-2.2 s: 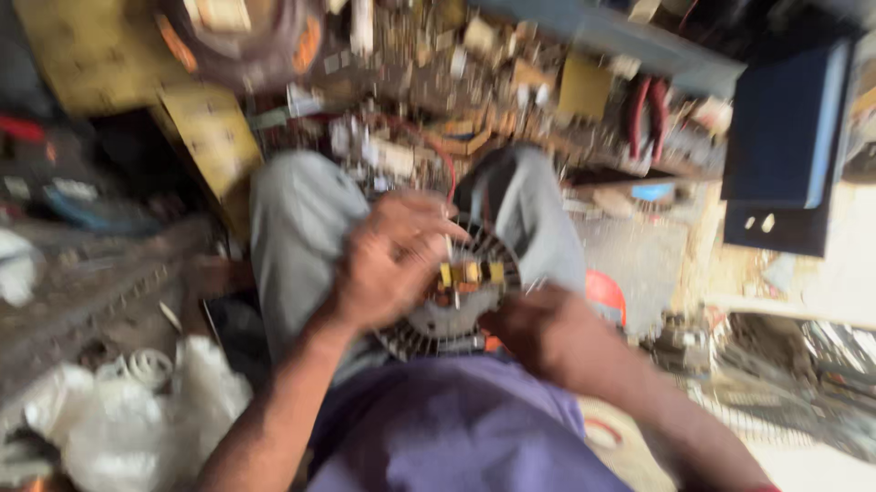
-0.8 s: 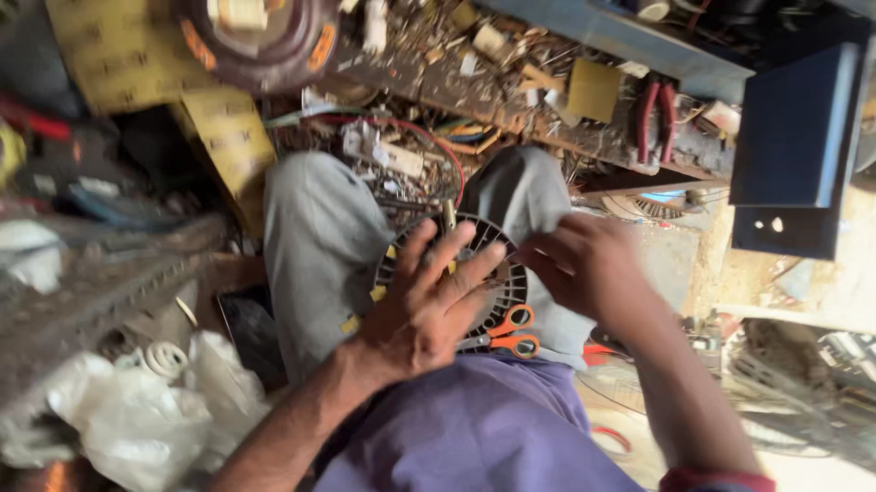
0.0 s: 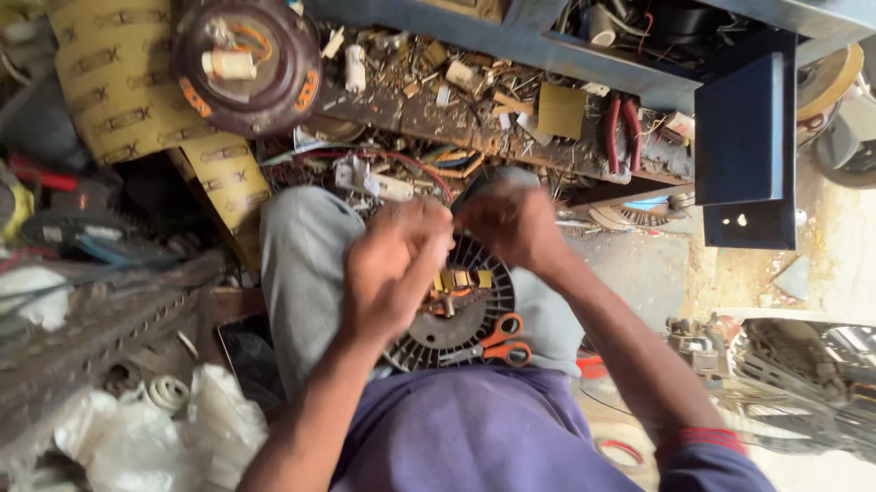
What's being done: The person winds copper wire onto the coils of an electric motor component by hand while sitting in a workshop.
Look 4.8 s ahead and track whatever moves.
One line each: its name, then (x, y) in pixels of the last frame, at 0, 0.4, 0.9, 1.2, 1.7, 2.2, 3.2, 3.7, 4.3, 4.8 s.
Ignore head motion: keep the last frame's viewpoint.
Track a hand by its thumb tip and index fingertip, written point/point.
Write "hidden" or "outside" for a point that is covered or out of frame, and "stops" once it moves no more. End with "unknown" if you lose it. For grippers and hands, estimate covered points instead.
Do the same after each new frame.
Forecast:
thin copper wire strand: hidden hidden (462, 231) (487, 186) hidden hidden hidden hidden hidden (482, 232)
left hand: (450, 257)/(455, 253) (452, 282)/(449, 272) (448, 274)/(449, 266) (455, 283)/(457, 271) (464, 310)/(468, 298) (446, 270)/(444, 261) (447, 297)/(451, 290) (462, 262)/(463, 251) (459, 256)/(458, 251) (444, 252)/(448, 249)
right hand: (472, 224)/(469, 219) (513, 300)/(508, 294) (479, 331)/(478, 326) (481, 233)/(477, 224) (507, 269)/(502, 264) (496, 309)/(492, 302) (505, 280)/(497, 269) (498, 239)/(501, 232) (498, 234)/(503, 226) (466, 334)/(465, 325)

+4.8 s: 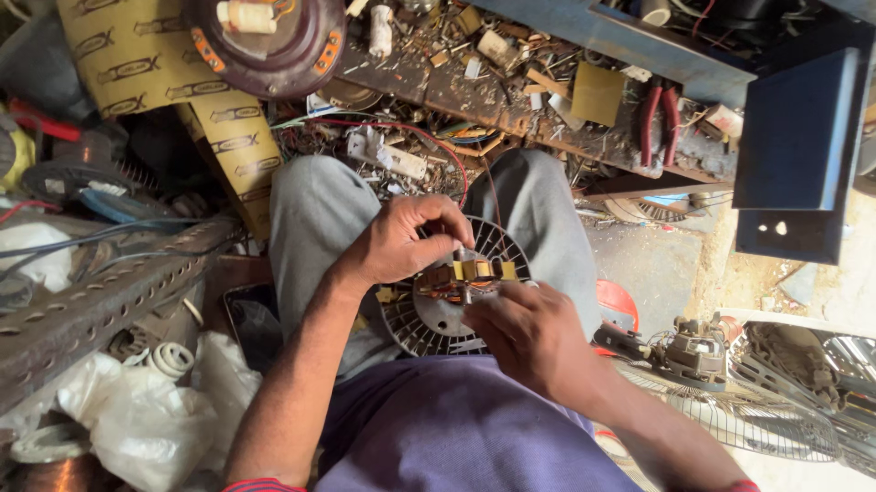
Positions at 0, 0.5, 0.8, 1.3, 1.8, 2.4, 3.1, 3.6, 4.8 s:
thin copper wire strand: (497, 219) (514, 234) (496, 231) hidden hidden hidden hidden hidden hidden
left hand: (455, 237)/(460, 235) (464, 290)/(463, 294) (461, 234)/(457, 227) (473, 302)/(479, 289) (473, 297)/(479, 287) (472, 233)/(457, 225) (463, 243)/(460, 236) (475, 225)/(464, 218) (482, 227)/(474, 219)
right hand: (476, 325)/(475, 315) (509, 335)/(502, 318) (475, 327)/(473, 312) (540, 255)/(555, 257) (586, 303)/(573, 296) (489, 239)/(495, 237) (484, 291)/(488, 290) (487, 205)/(485, 202) (493, 198)/(488, 188)

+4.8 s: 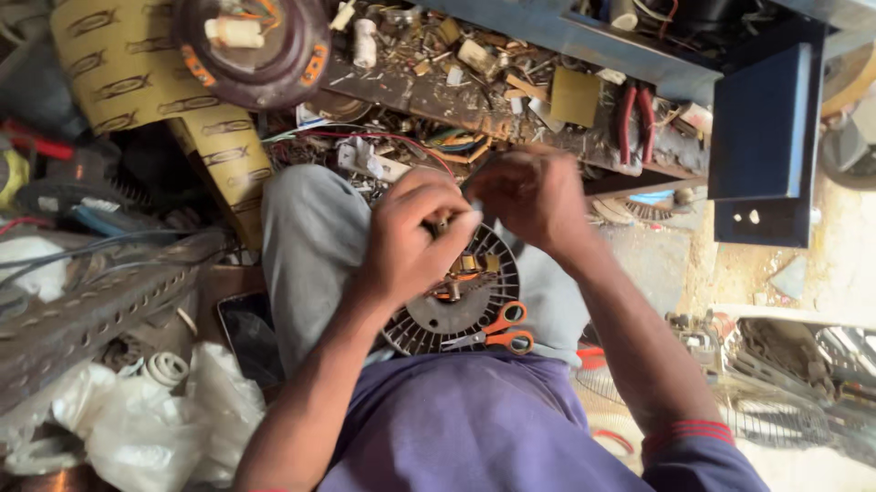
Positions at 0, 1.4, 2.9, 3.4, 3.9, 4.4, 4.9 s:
left hand: (472, 231)/(465, 224) (468, 305)/(473, 283) (460, 244)/(454, 239) (465, 217)/(454, 209) (469, 267)/(476, 246) (474, 266)/(476, 261) (457, 264)/(461, 261)
right hand: (484, 203)/(479, 193) (555, 131)/(562, 129) (484, 283)/(494, 282) (489, 199)/(483, 194) (488, 223)/(481, 216) (526, 285)/(511, 274) (505, 301)/(504, 298)

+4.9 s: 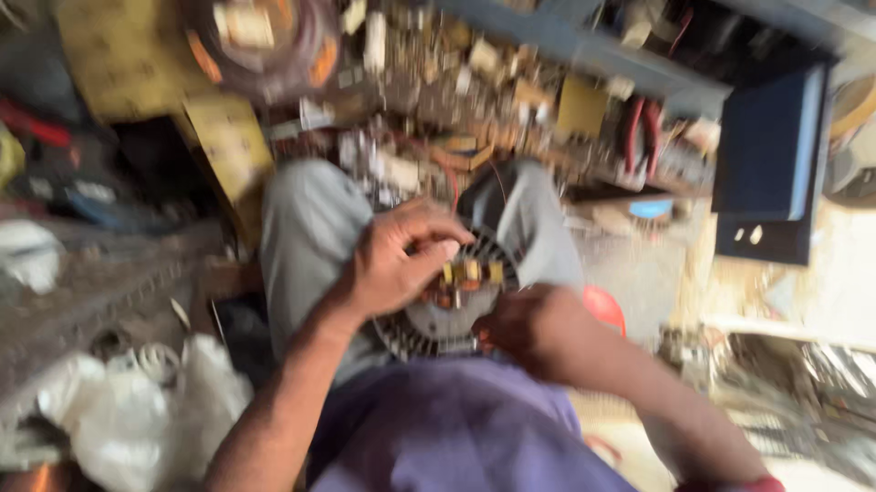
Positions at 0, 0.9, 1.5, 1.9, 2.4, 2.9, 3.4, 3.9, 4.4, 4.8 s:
thin copper wire strand: hidden hidden (509, 166) (507, 189) (504, 215) hidden hidden hidden hidden hidden
left hand: (455, 271)/(458, 269) (469, 266)/(465, 264) (465, 261)/(470, 237) (465, 269)/(465, 259) (463, 258)/(463, 246) (473, 226)/(460, 213) (474, 240)/(467, 235) (477, 293)/(478, 286) (482, 282)/(482, 281) (479, 243)/(467, 229)
right hand: (502, 310)/(501, 307) (480, 218)/(476, 212) (484, 221)/(478, 210) (508, 326)/(514, 321) (482, 300)/(487, 296) (489, 231)/(487, 224) (486, 212)/(481, 205) (496, 236)/(499, 230) (521, 287)/(516, 281) (500, 264)/(495, 257)

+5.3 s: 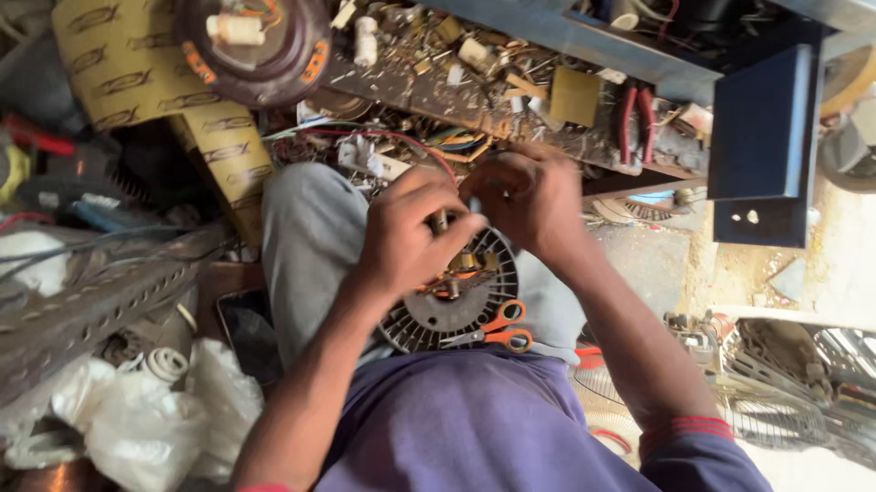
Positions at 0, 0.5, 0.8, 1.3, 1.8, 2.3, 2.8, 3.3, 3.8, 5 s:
motor stator with metal shaft and copper coils: (453, 269) (458, 272) (462, 288) (463, 260) (456, 268) (451, 261) (451, 265) (452, 266) (454, 265) (463, 286)
thin copper wire strand: hidden (496, 185) (490, 201) (479, 228) (468, 254) (459, 246) (462, 256) (467, 259) (468, 256) hidden
left hand: (458, 230)/(450, 218) (475, 290)/(475, 281) (460, 261)/(454, 252) (456, 284)/(446, 239) (457, 299)/(443, 238) (464, 290)/(454, 228) (451, 295)/(438, 236) (449, 294)/(435, 246) (449, 293)/(438, 242) (474, 308)/(469, 301)
right hand: (471, 214)/(476, 211) (490, 244)/(485, 234) (494, 328)/(494, 321) (476, 237)/(479, 232) (465, 236)/(471, 229) (454, 235)/(466, 223) (462, 239)/(473, 229) (467, 245)/(479, 234) (470, 236)/(481, 229) (490, 250)/(489, 241)

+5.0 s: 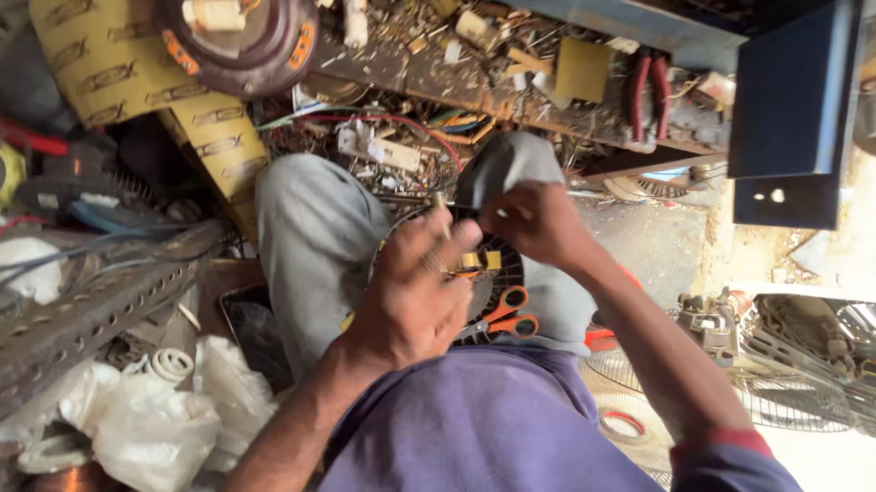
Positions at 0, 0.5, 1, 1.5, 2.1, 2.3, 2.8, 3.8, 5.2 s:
left hand: (465, 288)/(459, 280) (470, 280)/(467, 271) (460, 239)/(466, 230) (462, 232)/(459, 223) (471, 230)/(466, 218) (479, 279)/(474, 271) (460, 240)/(462, 236) (477, 210)/(466, 205) (466, 234)/(463, 227)
right hand: (486, 222)/(484, 213) (520, 256)/(535, 253) (507, 312)/(507, 304) (488, 273)/(490, 264) (492, 253)/(488, 243) (527, 279)/(519, 275) (502, 308)/(508, 309) (489, 197)/(484, 193) (494, 270)/(498, 262)

